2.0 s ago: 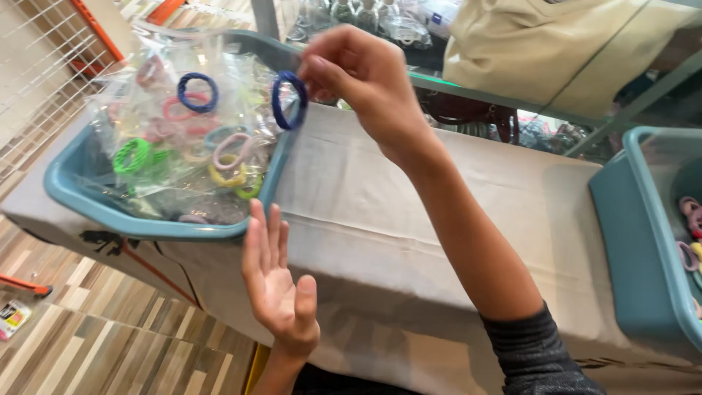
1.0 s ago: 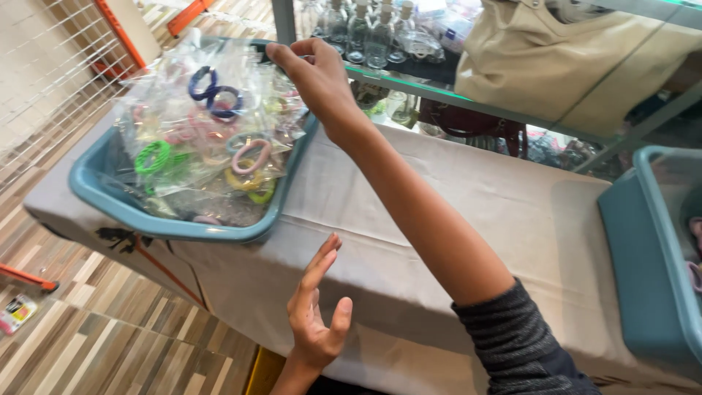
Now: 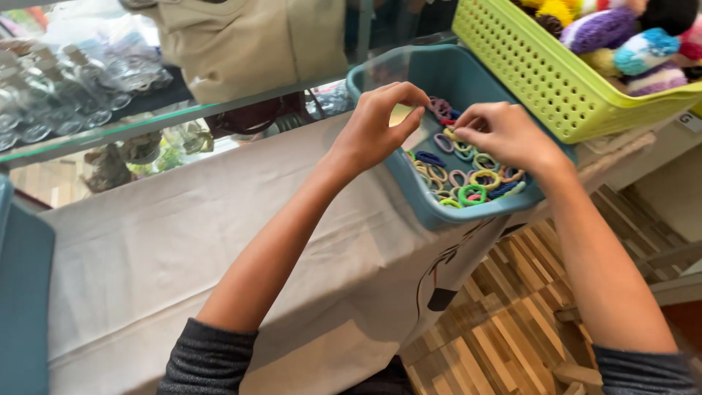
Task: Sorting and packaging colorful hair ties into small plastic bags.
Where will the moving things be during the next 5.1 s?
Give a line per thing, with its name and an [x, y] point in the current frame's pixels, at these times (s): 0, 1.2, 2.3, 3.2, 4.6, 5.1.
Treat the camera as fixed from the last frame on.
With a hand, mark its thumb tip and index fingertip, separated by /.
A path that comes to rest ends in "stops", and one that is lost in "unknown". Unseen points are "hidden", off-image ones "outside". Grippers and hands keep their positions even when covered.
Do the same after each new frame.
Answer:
blue braided hair tie: hidden hidden [445, 109] [253, 175] [241, 271] [230, 260]
small clear plastic bag: hidden hidden [451, 94] [187, 210] [244, 271] [228, 267]
left hand: [422, 110]/[424, 102] [416, 124]/[423, 116] [414, 103]/[410, 110] [189, 209]/[188, 194] [236, 273]/[219, 272] [249, 269]/[234, 257]
right hand: [459, 133]/[459, 126] [459, 158]/[468, 157] [463, 57]/[439, 90] [265, 183]/[255, 173] [275, 262]/[242, 262] [240, 274]/[235, 253]

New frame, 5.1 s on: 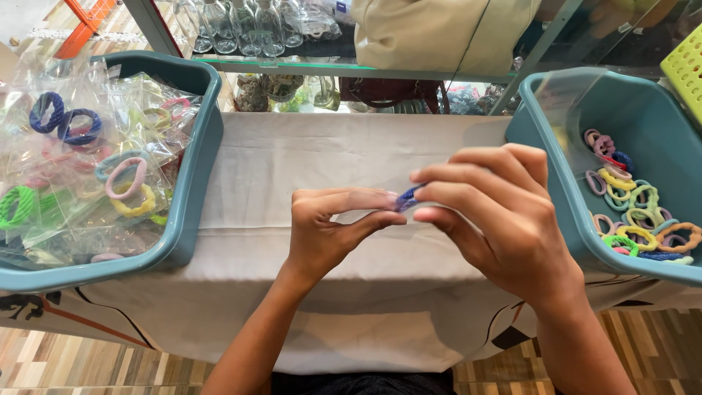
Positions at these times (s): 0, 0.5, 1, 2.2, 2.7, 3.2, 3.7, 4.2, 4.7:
blue braided hair tie: [409, 197] [413, 189] [391, 216] [68, 130] stops
small clear plastic bag: [395, 204] [395, 198] [378, 203] [64, 112] [70, 113] stops
lilac hair tie: hidden hidden hidden hidden hidden hidden [601, 179] [597, 201] [594, 208]
left hand: [397, 215]/[390, 199] [392, 212]/[386, 193] [389, 209]/[385, 188] [244, 295]/[225, 266] [265, 272]/[256, 247] [407, 174]/[411, 159] [617, 144]/[616, 139] [580, 188]/[587, 152] [563, 172]/[578, 158]
right hand: [415, 213]/[424, 192] [409, 210]/[422, 175] [401, 210]/[397, 197] [56, 74]/[75, 51] [139, 49]/[156, 29] [542, 45]/[543, 46] [614, 202]/[606, 184] [600, 223]/[597, 214] [598, 222]/[594, 216]

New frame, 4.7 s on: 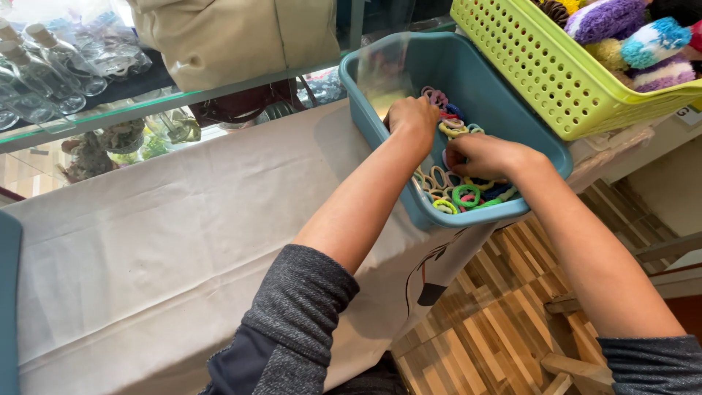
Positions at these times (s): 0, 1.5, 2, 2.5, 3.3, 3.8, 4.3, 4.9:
lilac hair tie: [449, 160] [422, 98] [305, 131] [239, 217] [235, 284] [239, 275] [242, 259] [215, 272]
small clear plastic bag: hidden [382, 44] [284, 120] [242, 223] [222, 232] [219, 231] [216, 230] [215, 239]
left hand: [414, 136]/[423, 118] [358, 43]/[349, 44] [278, 166]/[261, 160] [223, 248]/[208, 193] [215, 246]/[196, 239] [208, 244]/[190, 237] [204, 248]/[185, 240] [204, 254]/[188, 247]
right hand: [455, 172]/[452, 167] [444, 89]/[418, 97] [318, 123]/[308, 139] [250, 233]/[237, 229] [275, 284]/[258, 279] [285, 266]/[244, 279] [287, 253]/[238, 261] [252, 257]/[214, 274]

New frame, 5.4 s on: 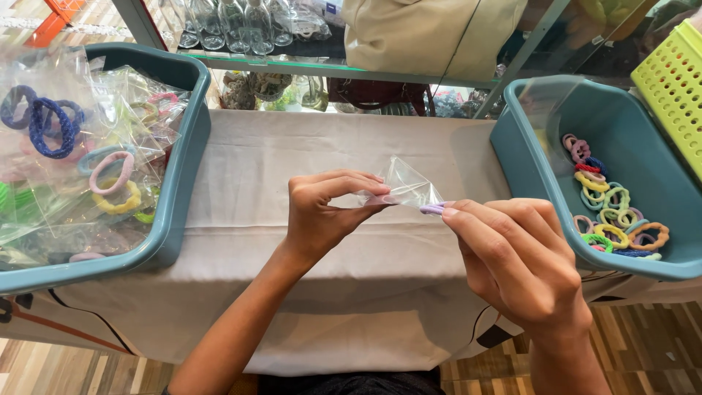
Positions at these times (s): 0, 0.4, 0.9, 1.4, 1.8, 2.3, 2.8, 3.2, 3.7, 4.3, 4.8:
lilac hair tie: [435, 208] [435, 205] [449, 230] [397, 227] [393, 237] [397, 226] [399, 225] [389, 211] [371, 196] [159, 102] [76, 86]
small clear plastic bag: [404, 185] [398, 183] [394, 204] [394, 200] [394, 211] [387, 208] [393, 207] [380, 211] [358, 189] [136, 97] [59, 82]
left hand: [386, 199]/[384, 188] [382, 194]/[377, 184] [377, 215]/[375, 201] [378, 217]/[377, 202] [377, 219]/[378, 206] [375, 224]/[373, 209] [372, 218]/[368, 206] [381, 217]/[373, 204] [356, 194]/[354, 182] [80, 38]/[82, 34] outside
right hand: [465, 213]/[455, 207] [457, 215]/[444, 211] [466, 237]/[473, 228] [414, 233]/[410, 223] [409, 228]/[405, 217] [417, 219]/[409, 212] [417, 222]/[411, 213] [394, 226]/[396, 199] [368, 191]/[363, 164] [321, 136]/[320, 70] [469, 116]/[479, 69]

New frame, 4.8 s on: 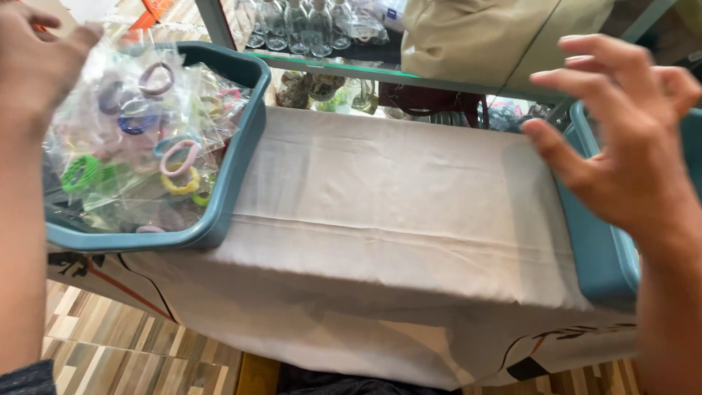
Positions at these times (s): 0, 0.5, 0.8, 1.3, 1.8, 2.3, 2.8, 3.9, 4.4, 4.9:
cream hair tie: hidden hidden hidden hidden [669, 235] outside hidden [509, 174] [495, 226] [455, 220]
small clear plastic bag: hidden hidden hidden hidden hidden outside [640, 120] [442, 190] [452, 213] [449, 217]
right hand: [530, 132]/[547, 84] outside [650, 251]/[642, 225] [631, 261]/[634, 258] [654, 248]/[646, 240] outside/[692, 197] [693, 136]/[606, 144] [485, 211]/[494, 185] [515, 236]/[535, 228] [460, 273]/[464, 218]

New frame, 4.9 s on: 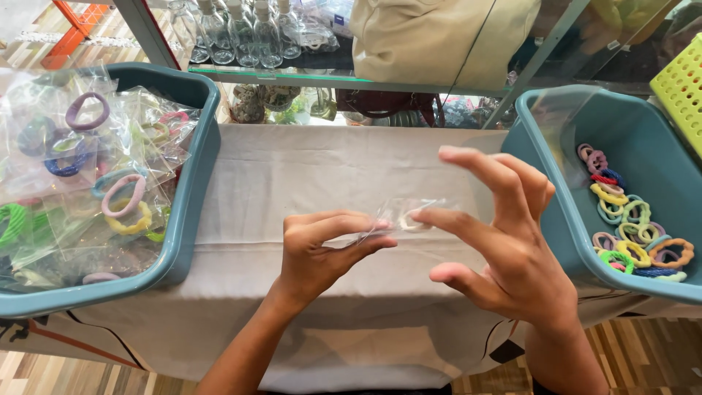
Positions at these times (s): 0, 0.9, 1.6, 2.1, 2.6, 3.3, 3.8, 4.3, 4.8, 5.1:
cream hair tie: [408, 221] [250, 161] outside [73, 123] [73, 123] hidden hidden hidden hidden hidden
small clear plastic bag: [401, 218] [255, 148] outside [81, 105] [77, 113] hidden hidden hidden hidden hidden
pale green hair tie: hidden hidden hidden hidden hidden [642, 217] [639, 218] [669, 204] [673, 201] [669, 196]
left hand: [390, 240]/[382, 226] [263, 233]/[222, 188] [239, 309]/[232, 292] [264, 307]/[261, 293] [339, 251]/[340, 240] [616, 151]/[614, 144] [554, 185]/[570, 162] [559, 176]/[574, 166] [576, 165]/[589, 163] [594, 149]/[606, 145]
right hand: [419, 271]/[418, 217] [317, 103]/[317, 98] [104, 12]/[115, 21] [146, 51]/[160, 47] [363, 64]/[365, 63] [645, 202]/[643, 194] [649, 214]/[641, 205] [675, 196]/[666, 186] [691, 186]/[675, 182] [691, 178]/[669, 178]

